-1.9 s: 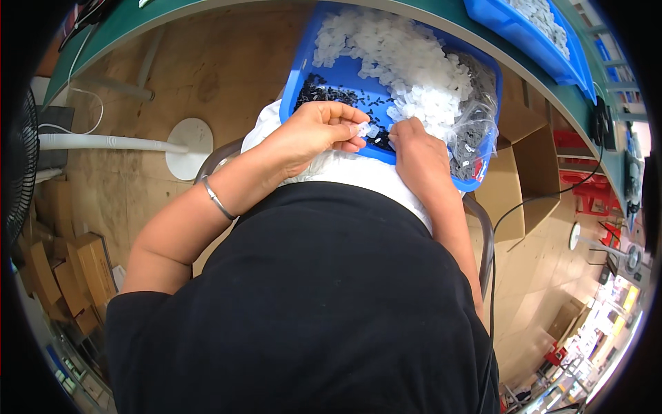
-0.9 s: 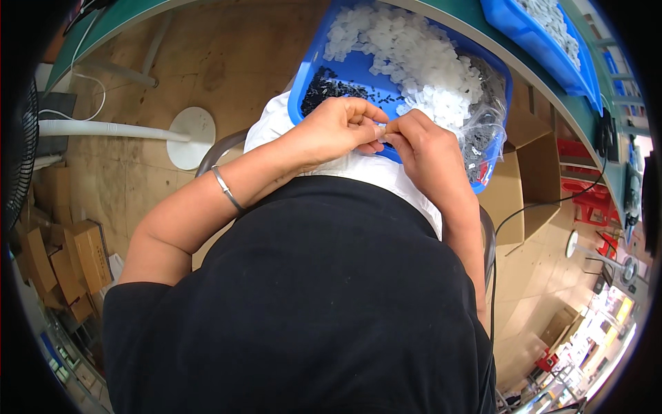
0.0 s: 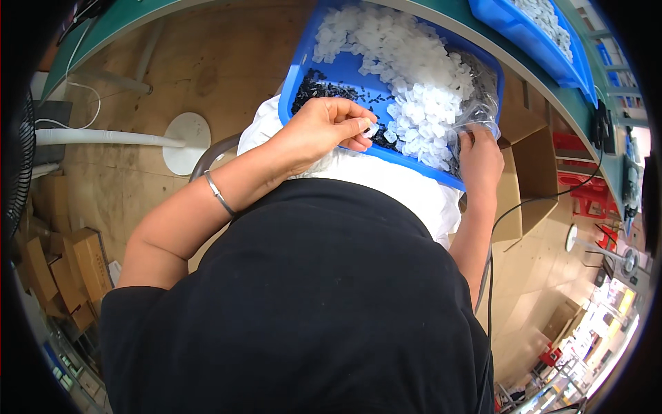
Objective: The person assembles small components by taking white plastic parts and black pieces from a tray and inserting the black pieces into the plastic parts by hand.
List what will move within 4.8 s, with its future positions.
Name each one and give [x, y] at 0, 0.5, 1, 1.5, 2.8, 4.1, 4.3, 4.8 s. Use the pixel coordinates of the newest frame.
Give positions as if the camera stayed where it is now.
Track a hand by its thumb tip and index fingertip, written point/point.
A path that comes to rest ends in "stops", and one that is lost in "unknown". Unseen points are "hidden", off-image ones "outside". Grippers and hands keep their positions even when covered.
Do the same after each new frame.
small translucent white plastic part: hidden hidden hidden hidden hidden hidden [370, 106] [360, 121]
left hand: [372, 124]/[374, 121] [367, 123]/[366, 123] [367, 117]/[370, 114] [370, 122]/[369, 118] [374, 120]/[375, 116] [370, 132]/[374, 124] [369, 114]/[371, 107] [360, 125]/[360, 118]
right hand: [469, 131]/[471, 128] [466, 134]/[468, 131] [427, 129]/[422, 127] [385, 131]/[386, 124] [390, 124]/[387, 121] [393, 140]/[393, 133] [383, 138]/[381, 130] [384, 129]/[382, 129]

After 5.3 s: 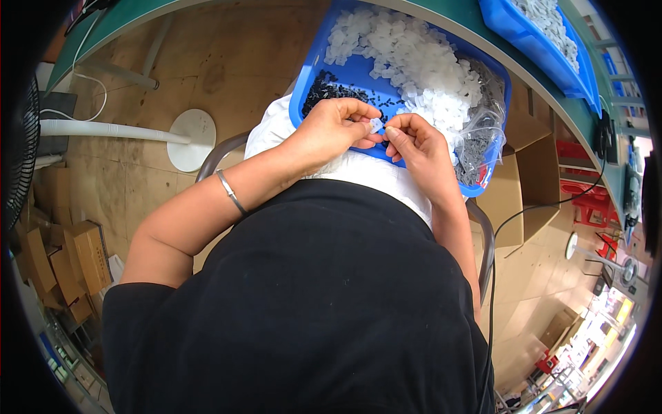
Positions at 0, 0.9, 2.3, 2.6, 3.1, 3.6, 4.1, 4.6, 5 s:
small translucent white plastic part: [375, 125] [378, 133] [382, 137] [379, 131] [383, 126] [387, 132] stops
left hand: [373, 125]/[378, 118] [376, 129]/[382, 120] [383, 132]/[385, 128] [378, 129]/[382, 122] [382, 130]/[384, 118] [384, 135]/[386, 121] [382, 134]/[384, 119] [377, 133]/[380, 121] [376, 132]/[381, 124]
right hand: [390, 130]/[387, 130] [389, 134]/[392, 133] [484, 149]/[483, 144] [425, 138]/[419, 133] [402, 129]/[398, 125] [397, 129]/[394, 130] [390, 134]/[390, 134] stops

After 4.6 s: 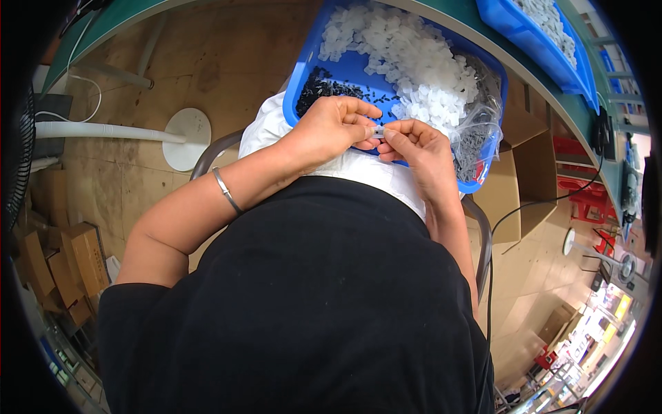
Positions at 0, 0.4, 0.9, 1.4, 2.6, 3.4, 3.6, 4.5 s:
left hand: [373, 129]/[376, 117] [371, 128]/[376, 120] [374, 125]/[380, 119] [374, 128]/[379, 123] [399, 109]/[404, 100] [392, 110]/[394, 99] [394, 110]/[395, 102] [392, 100]/[396, 94]
right hand: [390, 131]/[385, 131] [389, 131]/[384, 131] [388, 129]/[386, 129] [388, 132]/[386, 131] [383, 140]/[376, 130] [394, 136]/[394, 130] [404, 131]/[405, 123] [425, 119]/[420, 117]

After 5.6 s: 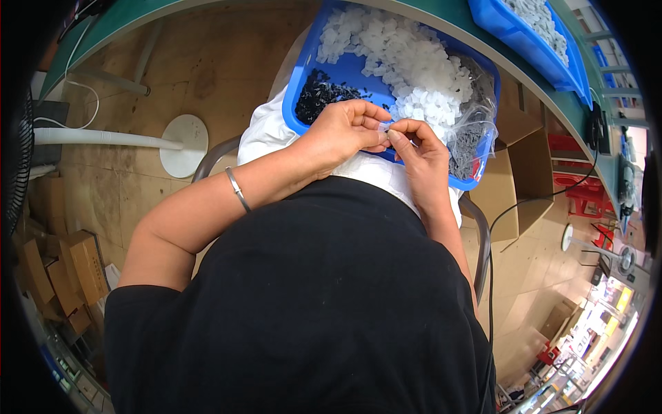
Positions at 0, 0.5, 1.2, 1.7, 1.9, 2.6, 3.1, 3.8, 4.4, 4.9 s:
left hand: [386, 133]/[387, 121] [381, 129]/[383, 119] [384, 133]/[385, 123] [385, 134]/[389, 126] [389, 142]/[391, 133] [389, 135]/[391, 131] [387, 137]/[389, 131] [388, 138]/[388, 130] [382, 138]/[387, 128] [378, 119]/[381, 114]
right hand: [392, 134]/[392, 129] [411, 127]/[407, 123] [392, 133]/[399, 128] [395, 133]/[402, 125] [395, 138]/[395, 137] [462, 149]/[466, 143] [460, 144]/[462, 145] [467, 143]/[468, 137] [390, 142]/[387, 137] [397, 133]/[394, 127]

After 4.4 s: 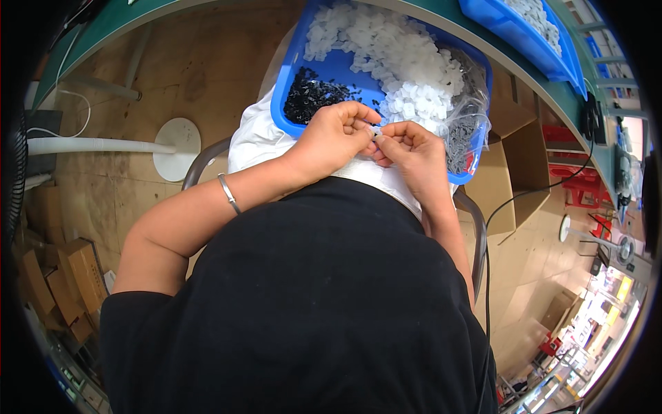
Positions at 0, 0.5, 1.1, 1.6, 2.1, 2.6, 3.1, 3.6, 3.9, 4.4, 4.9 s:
small translucent white plastic part: [376, 132] [369, 117] [374, 125] [377, 126] [378, 128] [377, 126] [384, 119] hidden hidden hidden hidden
left hand: [373, 134]/[377, 124] [368, 115]/[371, 111] [373, 126]/[372, 117] [375, 126]/[374, 118] [375, 130]/[377, 117] [372, 125]/[373, 116] [378, 116]/[382, 103] [350, 94]/[353, 88] [369, 102]/[373, 95] [372, 123]/[370, 119] [351, 117]/[355, 112]
right hand: [380, 138]/[377, 134] [388, 129]/[384, 123] [393, 125]/[389, 119] [389, 123]/[386, 121] [384, 126]/[383, 122] [388, 127]/[383, 121] [398, 123]/[394, 117] [517, 23]/[520, 12] [386, 134]/[384, 127] [388, 139]/[391, 137] [382, 128]/[384, 126]

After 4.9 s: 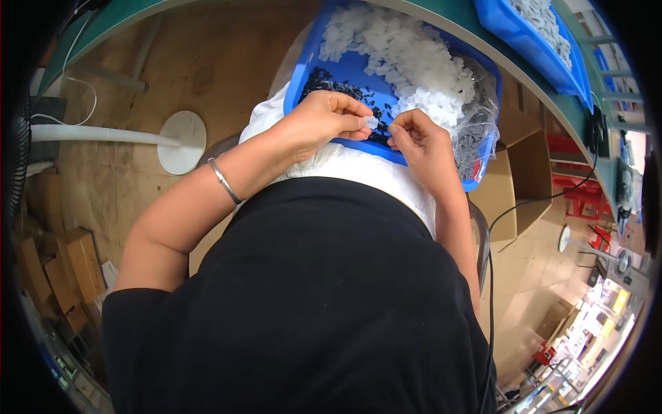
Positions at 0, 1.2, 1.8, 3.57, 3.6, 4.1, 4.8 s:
small translucent white plastic part: [370, 122] [372, 118] [381, 120] [380, 131] [379, 130] [382, 135] [381, 137]
left hand: [364, 119]/[367, 115] [368, 118]/[368, 112] [376, 122]/[376, 114] [380, 129]/[382, 121] [380, 129]/[383, 120] [380, 136]/[384, 126] [377, 139]/[385, 129]
right hand: [394, 132]/[395, 130] [392, 126]/[388, 122] [386, 120]/[384, 118] [424, 135]/[419, 125] [416, 134]/[411, 125] [399, 135]/[394, 130] [391, 141]/[391, 135]

